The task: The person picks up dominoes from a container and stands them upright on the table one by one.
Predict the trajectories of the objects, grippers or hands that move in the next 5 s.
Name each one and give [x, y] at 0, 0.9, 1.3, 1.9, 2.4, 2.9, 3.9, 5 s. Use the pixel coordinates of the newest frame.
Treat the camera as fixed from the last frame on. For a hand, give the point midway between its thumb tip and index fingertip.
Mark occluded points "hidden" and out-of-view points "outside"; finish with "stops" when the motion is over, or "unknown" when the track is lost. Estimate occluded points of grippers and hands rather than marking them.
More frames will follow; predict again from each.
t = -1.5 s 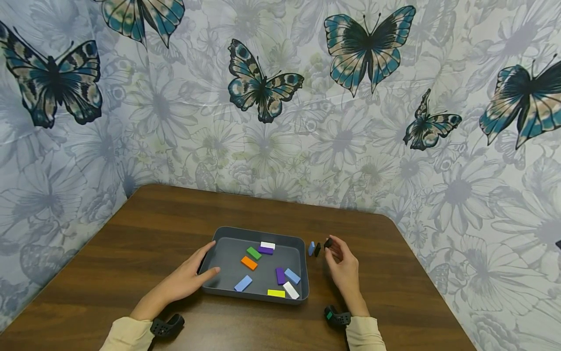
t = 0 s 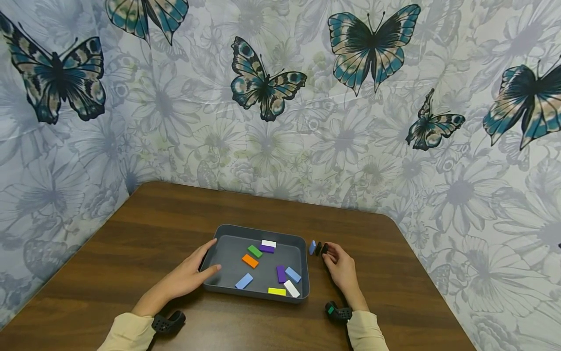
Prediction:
right hand: [325, 251] [325, 254] [326, 256] [333, 254] [328, 254] [315, 258] [286, 266] [277, 273]

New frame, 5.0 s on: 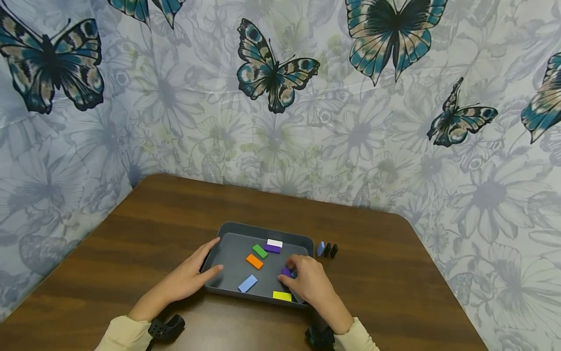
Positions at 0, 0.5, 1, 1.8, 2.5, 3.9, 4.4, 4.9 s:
purple domino: [288, 273] [289, 274] [289, 270] [288, 265] [292, 259] [305, 249] [314, 244] [319, 240]
right hand: [282, 276] [284, 273] [284, 271] [284, 267] [289, 263] [302, 253] [312, 246] [318, 243]

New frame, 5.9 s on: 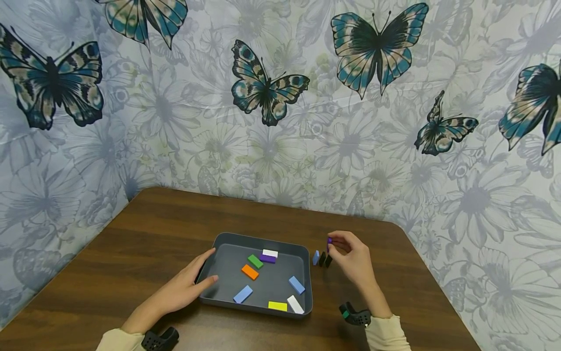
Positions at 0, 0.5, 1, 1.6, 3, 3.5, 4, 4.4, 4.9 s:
purple domino: [330, 242] [334, 244] [339, 246] [338, 252] [335, 259] stops
right hand: [329, 243] [335, 244] [340, 246] [340, 252] [336, 260] [333, 263] [332, 262] [336, 254] [336, 247]

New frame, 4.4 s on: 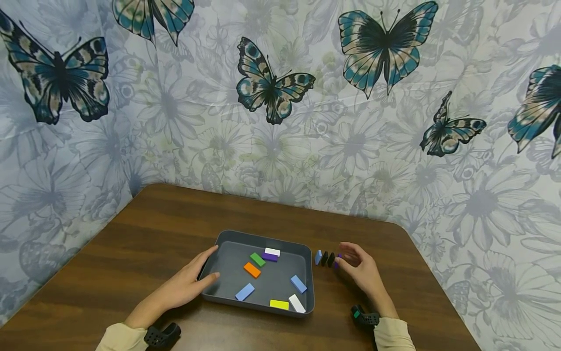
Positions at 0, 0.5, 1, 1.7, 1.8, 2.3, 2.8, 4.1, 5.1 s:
right hand: [339, 254] [339, 247] [332, 246] [321, 252] [318, 253] [307, 261] [299, 269] [289, 283] [287, 285]

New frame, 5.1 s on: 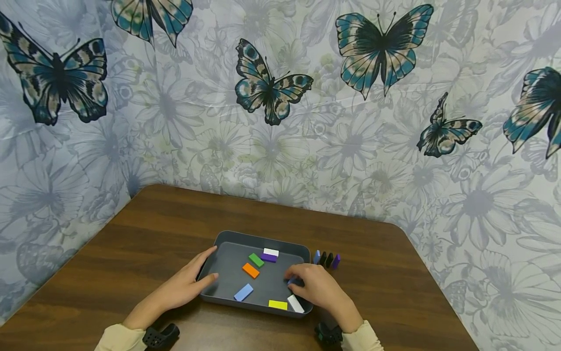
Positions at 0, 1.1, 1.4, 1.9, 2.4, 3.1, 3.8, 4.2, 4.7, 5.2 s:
light blue domino: [290, 281] [291, 279] [292, 277] [297, 273] [302, 268] [312, 262] [321, 257] [329, 256] [336, 253] [341, 253]
right hand: [286, 286] [288, 281] [290, 279] [294, 275] [298, 270] [309, 262] [321, 256] [329, 253] [337, 251] [343, 249]

